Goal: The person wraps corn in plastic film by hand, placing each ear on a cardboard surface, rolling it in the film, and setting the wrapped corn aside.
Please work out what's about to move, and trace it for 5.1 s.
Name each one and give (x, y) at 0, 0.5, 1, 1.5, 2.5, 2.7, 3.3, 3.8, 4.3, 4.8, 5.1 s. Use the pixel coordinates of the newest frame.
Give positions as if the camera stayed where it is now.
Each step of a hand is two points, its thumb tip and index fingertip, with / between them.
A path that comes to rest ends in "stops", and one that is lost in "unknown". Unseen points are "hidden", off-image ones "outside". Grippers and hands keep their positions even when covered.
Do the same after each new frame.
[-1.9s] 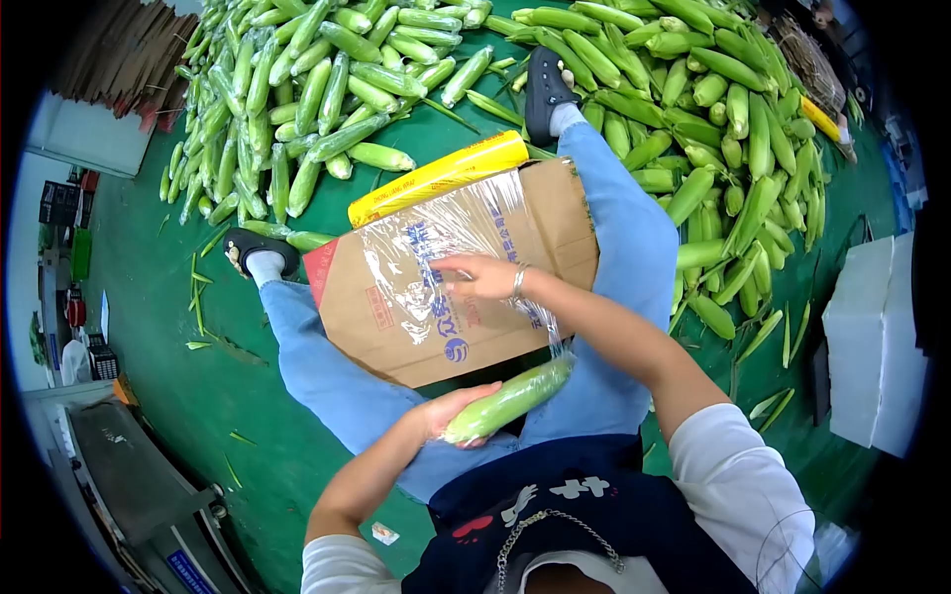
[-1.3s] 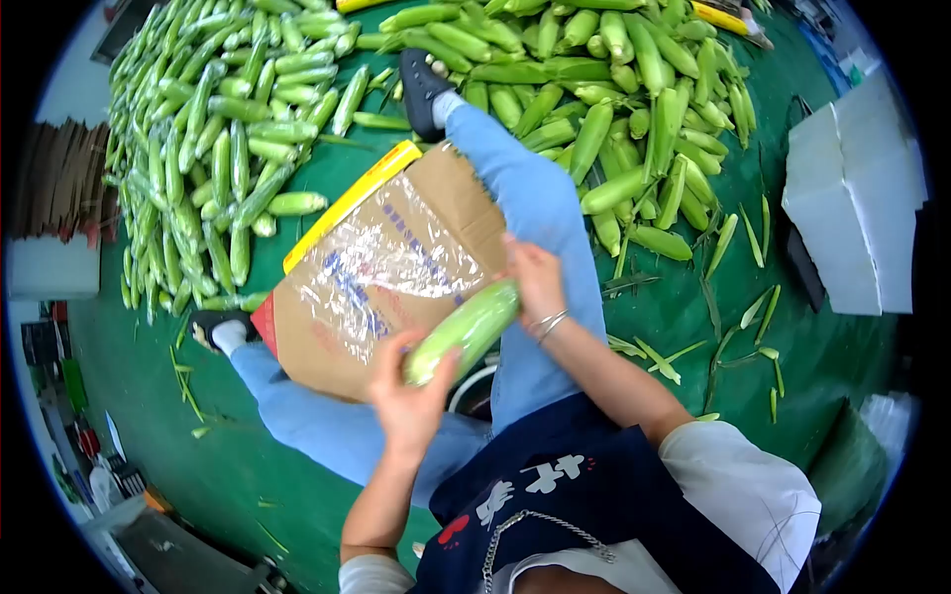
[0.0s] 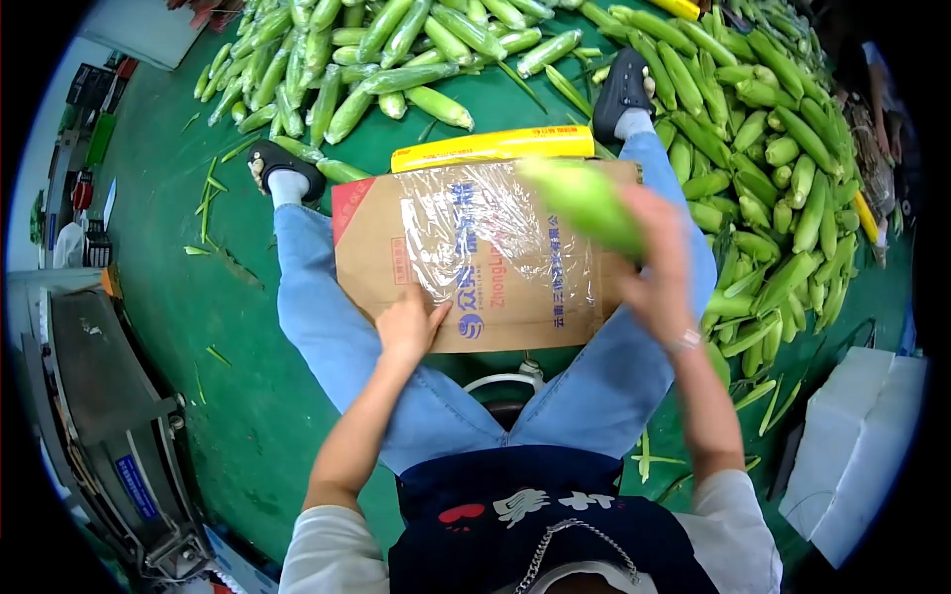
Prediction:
ear of green corn: (587, 205) (466, 233) (462, 265) (505, 244) (516, 310) (520, 400) (600, 284) hidden hidden hidden hidden
ear of green corn: hidden hidden hidden hidden hidden hidden hidden (735, 270) (532, 166) (482, 226) (513, 218)
clear plastic film sheet: (483, 230) (492, 222) (481, 221) (490, 210) (492, 214) (498, 212) (503, 212) (503, 212) (475, 216) (489, 191) (493, 191)
left hand: (442, 302)/(417, 298) (420, 288)/(406, 295) (383, 255)/(395, 262) (479, 277)/(470, 222) (515, 294)/(513, 307) (503, 367)/(511, 401) (637, 278)/(626, 237) outside (430, 273)/(404, 253) (453, 215)/(453, 200) (480, 247)/(469, 196)
right hand: (622, 250)/(623, 197) (503, 262)/(478, 218) (504, 288)/(466, 249) (575, 278)/(577, 265) (480, 259)/(473, 234) (482, 269)/(476, 232) (618, 266)/(591, 255) (723, 306)/(727, 284) (576, 209)/(574, 156) (516, 249)/(496, 205) (568, 272)/(578, 248)

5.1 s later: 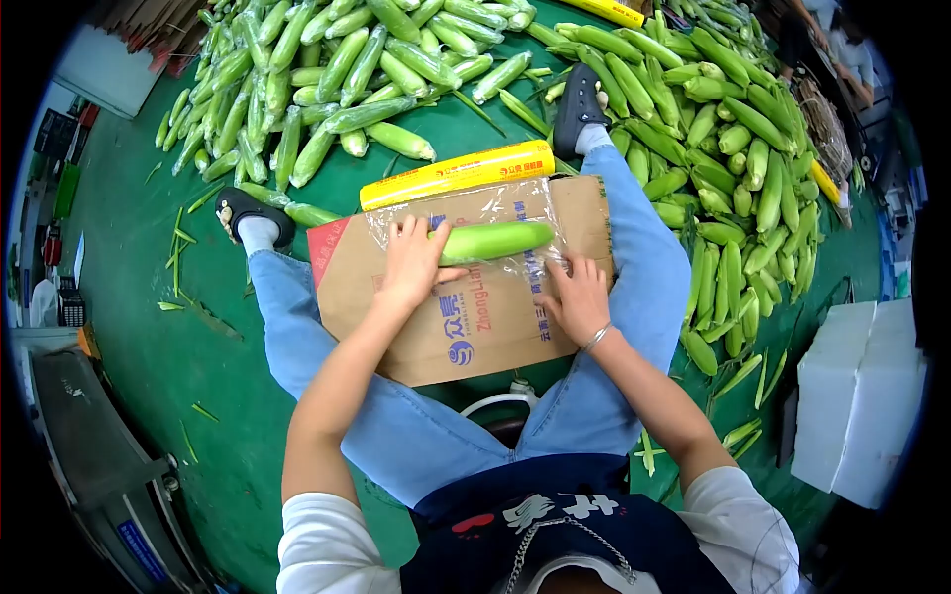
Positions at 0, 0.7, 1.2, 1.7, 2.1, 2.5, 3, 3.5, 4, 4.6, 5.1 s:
ear of green corn: (490, 242) (506, 324) (483, 257) (530, 412) (546, 342) (432, 103) hidden hidden hidden hidden hidden
ear of green corn: hidden hidden hidden hidden hidden (677, 236) (704, 235) (502, 214) (491, 234) (498, 321) (496, 268)
clear plastic film sheet: (464, 218) (457, 258) (446, 227) (470, 239) (473, 240) (473, 240) (473, 240) (463, 251) (465, 211) (466, 243) (458, 222)
left hand: (461, 274)/(446, 225) (472, 353)/(458, 317) (474, 276)/(456, 236) (511, 395)/(521, 431) (614, 332)/(613, 288) (431, 63)/(428, 79) (363, 139)/(360, 140) (430, 291)/(408, 293) (462, 246)/(449, 220) (482, 347)/(469, 305) (489, 292)/(469, 252)
right hand: (549, 286)/(556, 262) (564, 294)/(563, 282) (455, 238)/(449, 228) (485, 292)/(472, 262) (563, 296)/(546, 298) (691, 244)/(690, 225) (710, 244)/(716, 235) (543, 200)/(539, 193) (512, 236)/(513, 244) (542, 288)/(545, 279) (455, 244)/(446, 235)

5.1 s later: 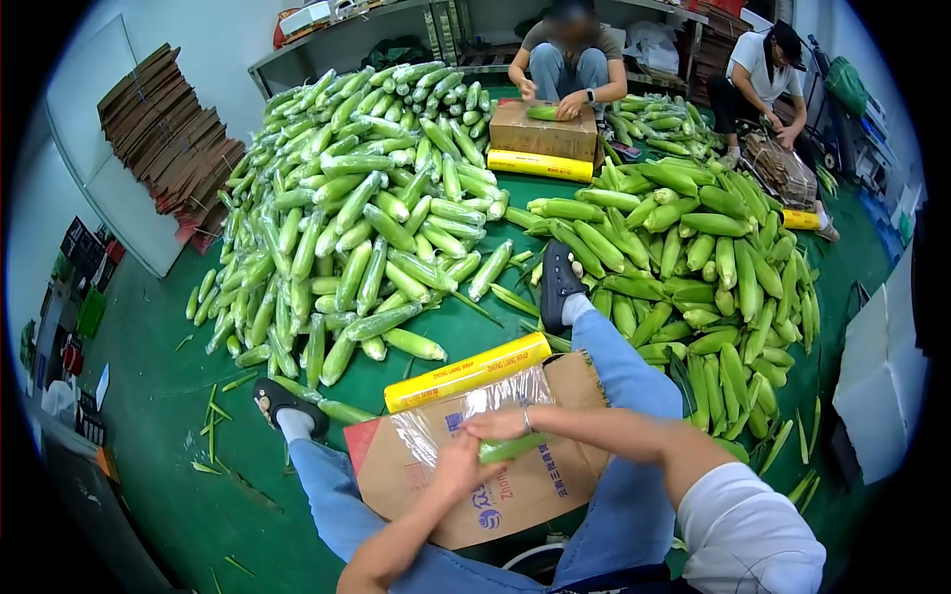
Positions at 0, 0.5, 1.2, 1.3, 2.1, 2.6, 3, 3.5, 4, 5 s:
ear of green corn: (508, 445) (545, 582) (707, 589) outside (671, 503) (482, 391) (386, 238) hidden hidden hidden
ear of green corn: hidden hidden hidden hidden (687, 426) (687, 426) (687, 426) (687, 426) (687, 426) (502, 395)
clear plastic film sheet: (473, 411) (479, 433) (498, 431) (498, 431) (498, 431) (498, 431) (498, 431) (498, 431) (498, 431) (490, 435)
left hand: (504, 466)/(481, 437) (543, 585)/outside outside outside (655, 530)/(646, 516) (545, 401)/(523, 384) (379, 221)/(381, 224) (417, 407)/(414, 402) (378, 476)/(375, 476) (458, 476)/(421, 465)
right hand: (470, 433)/(463, 425) (508, 497)/(494, 463) (724, 575)/(721, 585) outside (730, 455)/(722, 451) (540, 435)/(520, 428) (637, 378)/(651, 395) (656, 383)/(657, 390) (676, 450)/(693, 441) (530, 420)/(524, 378)

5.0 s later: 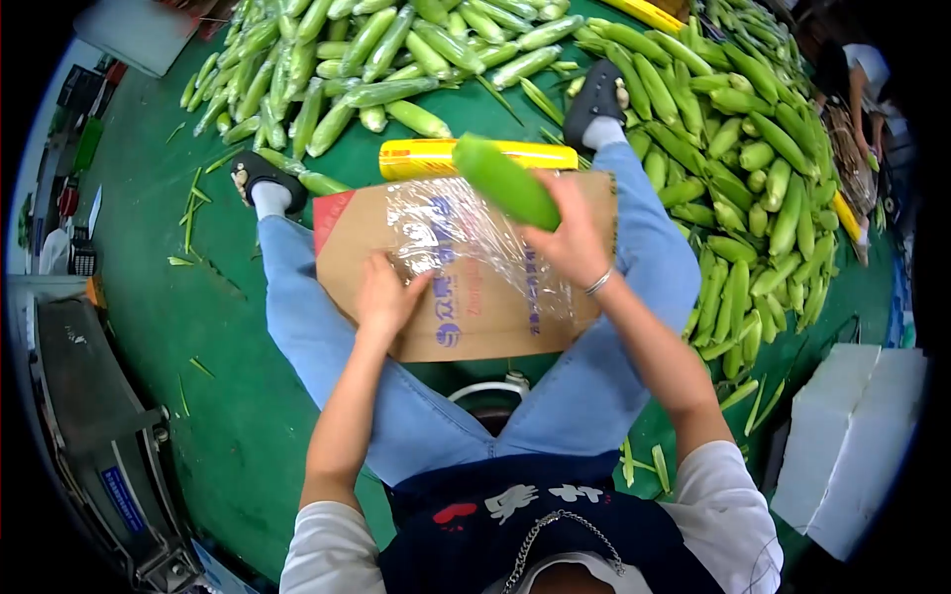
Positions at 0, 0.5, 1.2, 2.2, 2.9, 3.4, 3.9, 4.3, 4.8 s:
ear of green corn: (507, 184) (449, 271) (493, 288) (512, 456) (468, 149) (398, 11) (421, 18) stops
clear plastic film sheet: (475, 238) (469, 230) (467, 230) (481, 227) (483, 219) stops
left hand: (427, 275)/(388, 253) (382, 265)/(379, 284) (466, 318)/(459, 275) (506, 428)/(496, 456) (454, 99)/(455, 107) (412, 10)/(383, 0) (428, 26)/(418, 5) stops
right hand: (530, 228)/(539, 173) (491, 285)/(465, 249) (553, 246)/(551, 243) (472, 293)/(463, 256) (496, 167)/(483, 186) (585, 27)/(600, 12) (580, 41)/(590, 26) (633, 48)/(636, 50) (609, 28)/(619, 15)

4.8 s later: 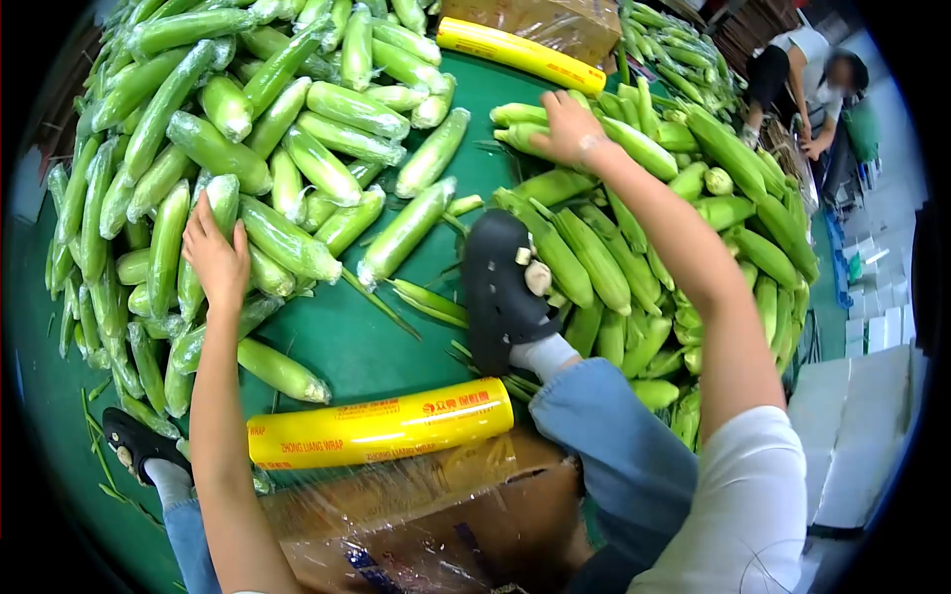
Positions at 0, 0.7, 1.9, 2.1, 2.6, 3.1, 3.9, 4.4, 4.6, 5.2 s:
ear of green corn: (528, 138) (528, 138) (538, 177) (585, 266) hidden hidden hidden hidden hidden hidden
ear of green corn: hidden hidden hidden hidden (479, 138) (479, 138) (475, 131) outside outside outside
clear plastic film sheet: (401, 512) (401, 512) (401, 512) (401, 512) (401, 512) (401, 512) (401, 512) (401, 512) (401, 512) (404, 566)
left hand: (234, 223)/(202, 192) (234, 221)/(202, 193) (232, 223)/(200, 195) (231, 225)/(199, 196) (233, 224)/(202, 196) (232, 223)/(200, 195) (237, 223)/(202, 195) (212, 498)/(189, 476) outside outside
right hand: (535, 139)/(548, 108) (525, 140)/(508, 113) (571, 205)/(567, 162) (639, 266)/(639, 235) (529, 224)/(475, 189) (601, 286)/(578, 274) (458, 147)/(491, 135) (581, 546)/(595, 452) outside outside

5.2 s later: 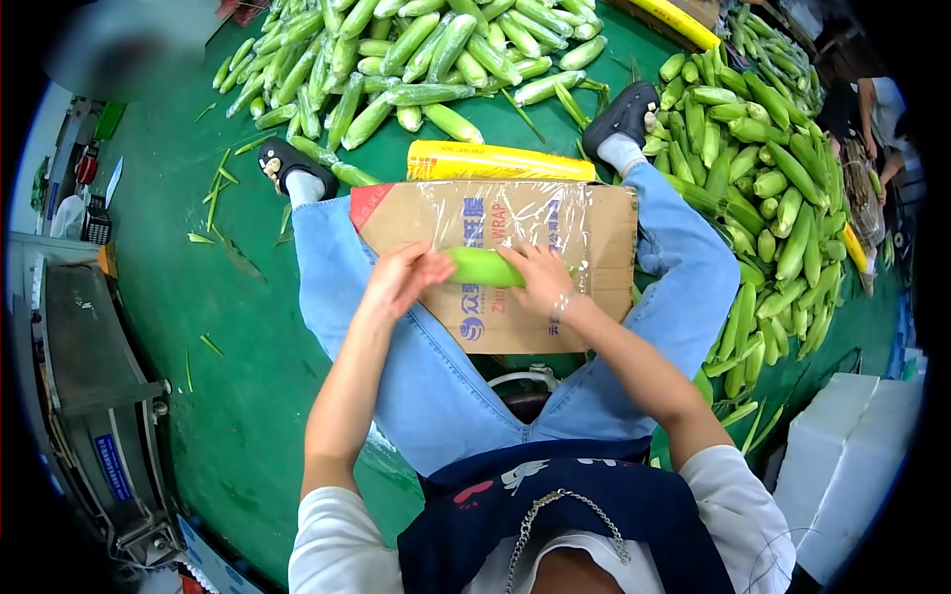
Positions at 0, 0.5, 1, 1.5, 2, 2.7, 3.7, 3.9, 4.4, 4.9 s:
ear of green corn: (483, 267) (510, 241) (505, 258) (524, 363) (588, 289) hidden hidden hidden hidden hidden
ear of green corn: hidden hidden hidden hidden hidden (705, 164) (510, 234) (521, 235) (502, 287) (523, 306)
clear plastic film sheet: (498, 226) (497, 209) (485, 224) (498, 233) (509, 225) (509, 225) (498, 206) (496, 208) (492, 231) (500, 238)
left hand: (427, 238)/(430, 255) (484, 269)/(480, 223) (489, 274)/(476, 232) (517, 351)/(520, 379) (631, 298)/(614, 248) (480, 83)/(476, 87) (494, 243)/(485, 216) (492, 260)/(481, 219) (487, 297)/(476, 254) (524, 318)/(506, 305)
right hand: (517, 283)/(500, 247) (583, 268)/(585, 261) (532, 224)/(544, 212) (496, 294)/(497, 255) (594, 260)/(579, 261) (719, 191)/(731, 170) (536, 253)/(541, 218) (576, 273)/(580, 256) (538, 274)/(551, 250) (500, 280)/(493, 250)

